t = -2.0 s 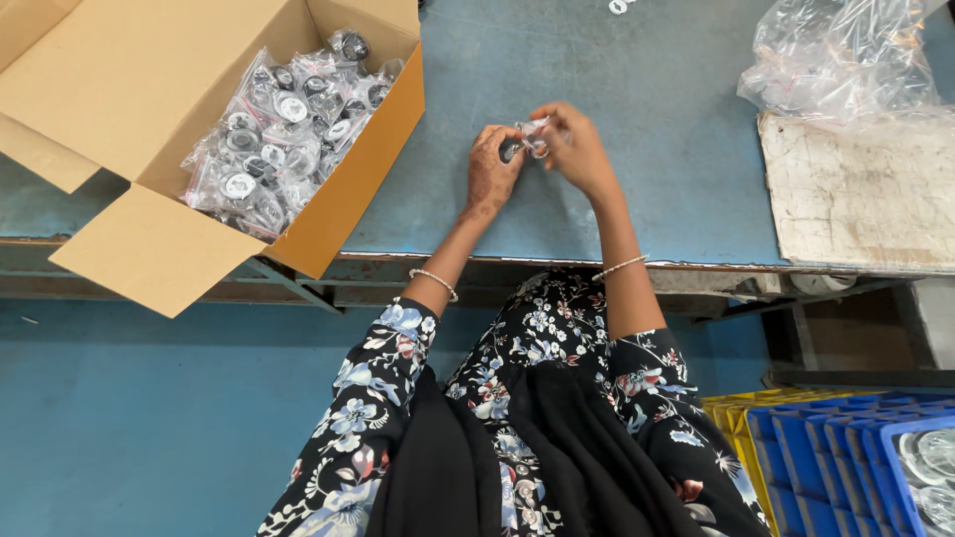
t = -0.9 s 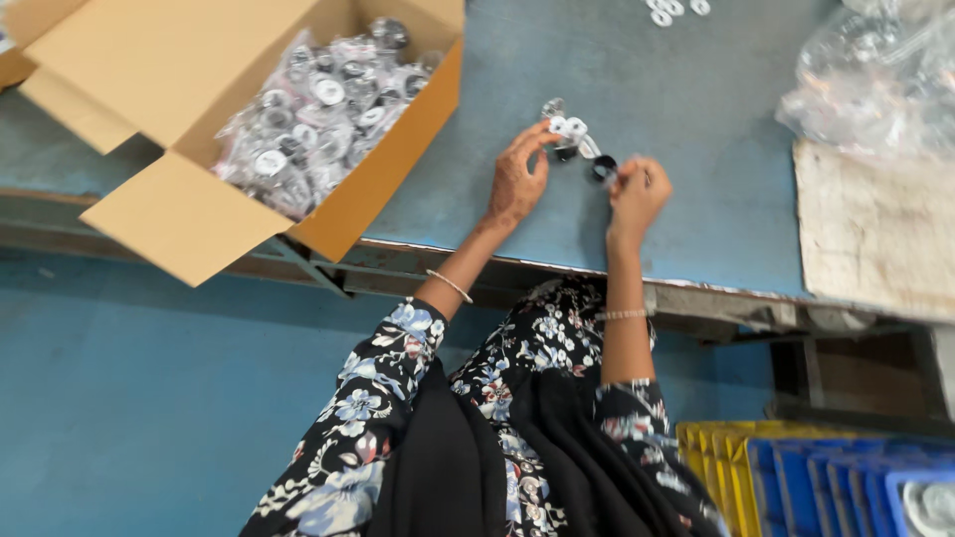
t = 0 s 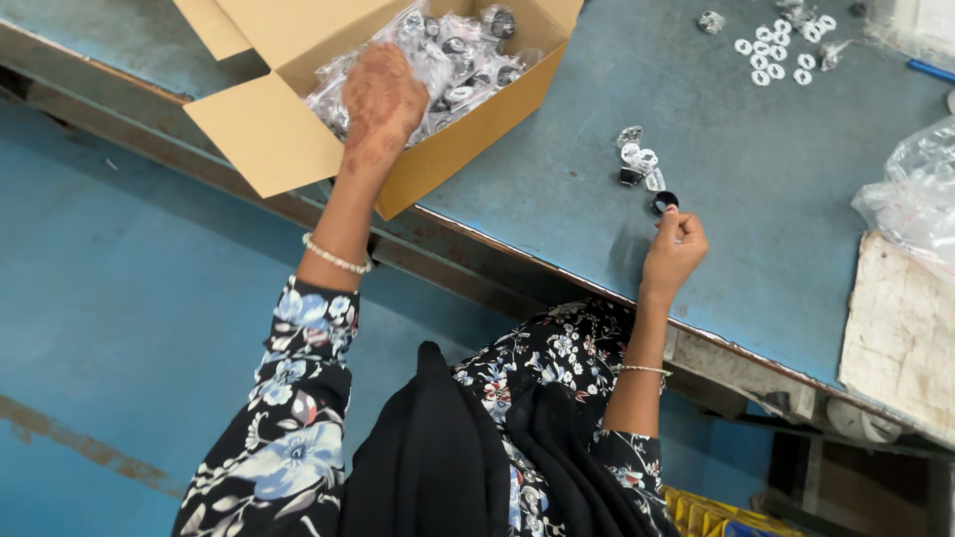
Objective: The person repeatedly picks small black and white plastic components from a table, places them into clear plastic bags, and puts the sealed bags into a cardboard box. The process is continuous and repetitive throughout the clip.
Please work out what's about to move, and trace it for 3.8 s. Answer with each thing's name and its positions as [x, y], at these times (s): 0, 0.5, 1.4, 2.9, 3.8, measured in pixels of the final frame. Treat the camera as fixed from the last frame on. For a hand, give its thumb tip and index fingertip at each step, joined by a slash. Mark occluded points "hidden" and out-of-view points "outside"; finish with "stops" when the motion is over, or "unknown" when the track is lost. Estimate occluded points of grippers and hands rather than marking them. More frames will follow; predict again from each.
clear plastic zip bag: [418, 54] [610, 219] [598, 237] [614, 237] [603, 256]
left hand: [417, 71]/[400, 59] [590, 208]/[593, 215] [595, 243]/[591, 237] [593, 234]/[588, 228] [605, 248]/[593, 251]
right hand: [675, 206]/[662, 227] [620, 225]/[608, 219] [606, 236]/[601, 239] [625, 246]/[623, 254] [612, 247]/[604, 260]

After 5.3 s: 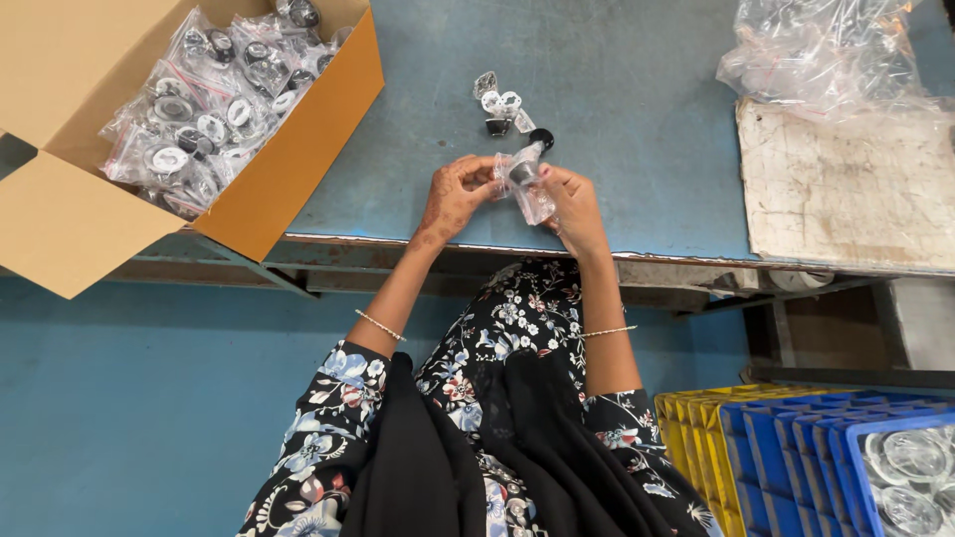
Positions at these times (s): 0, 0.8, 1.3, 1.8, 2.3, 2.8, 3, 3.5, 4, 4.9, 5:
black plastic cup part: [522, 173] [525, 163] [522, 170] [528, 174] [523, 164] [537, 163] [537, 166] [546, 162] [533, 166] [524, 176] [526, 171]
left hand: [501, 184]/[505, 163] [498, 176]/[492, 169] [497, 176]/[490, 170] [510, 182]/[506, 159] [503, 173]/[500, 160] [582, 351]/[603, 333] [600, 496]/[629, 479] [508, 300]/[542, 298] [496, 172]/[504, 151] [495, 174]/[498, 157] [491, 169]/[492, 156]
right hand: [545, 171]/[529, 183] [548, 165]/[538, 181] [548, 163]/[542, 184] [548, 166]/[541, 184] [550, 162]/[543, 182] [558, 158]/[551, 175] [558, 160]/[549, 179] [565, 160]/[553, 178] [552, 170]/[546, 185] stops

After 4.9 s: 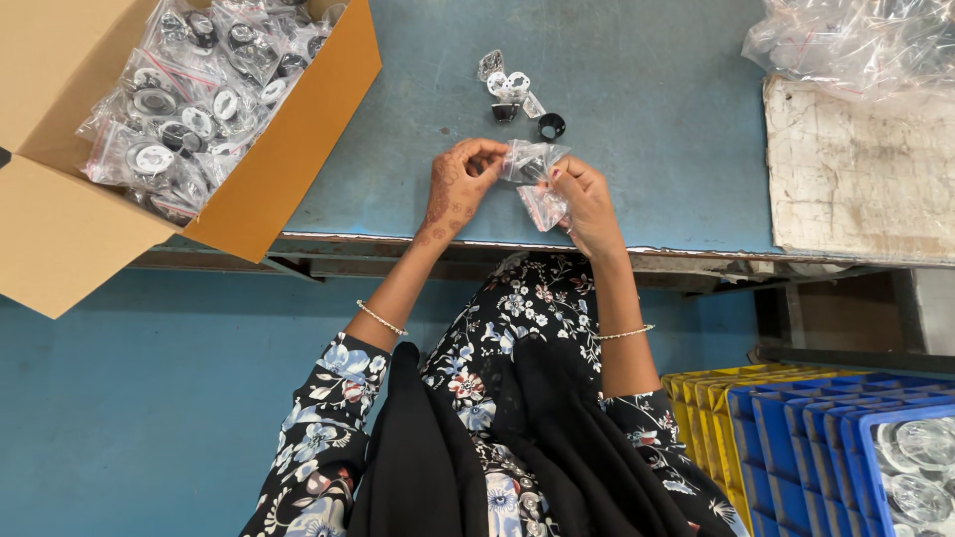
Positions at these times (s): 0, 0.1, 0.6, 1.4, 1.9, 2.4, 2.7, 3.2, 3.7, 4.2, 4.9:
clear plastic zip bag: [536, 179] [538, 175] [554, 157] [556, 151] [550, 156] [547, 168] [547, 164] [560, 161] [460, 196] [307, 249] hidden
black plastic cup part: [533, 169] [535, 164] [554, 145] [551, 130] [545, 137] [540, 151] [511, 123] [504, 107] [512, 117] stops
left hand: [503, 166]/[505, 147] [498, 160]/[499, 146] [496, 147]/[485, 124] [526, 140]/[529, 125] [527, 133]/[523, 130] [534, 153]/[532, 147] [512, 130]/[512, 129] [531, 107]/[509, 80] [481, 182]/[486, 141] [227, 181]/[287, 227] [78, 155]/[70, 151]
right hand: [558, 170]/[551, 183] [563, 166]/[557, 181] [580, 156]/[572, 171] [579, 158]/[571, 172] [574, 163]/[568, 178] [567, 164]/[558, 176] [572, 164]/[561, 177] [577, 166]/[588, 155] [485, 192]/[485, 185] [416, 194]/[423, 167] [470, 181]/[468, 180]

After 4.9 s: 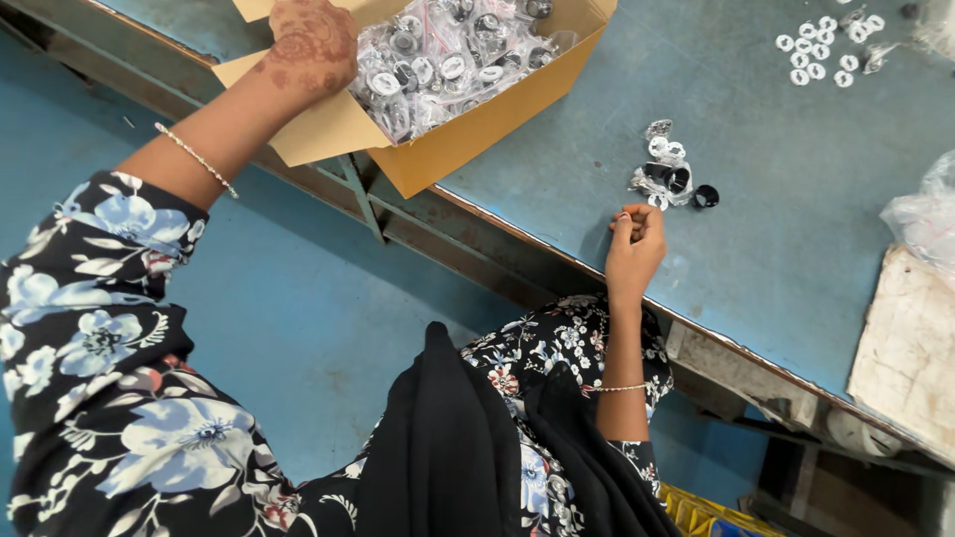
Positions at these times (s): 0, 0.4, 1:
left hand: [341, 47]/[334, 42] [346, 54]/[339, 43] [406, 101]/[365, 58]

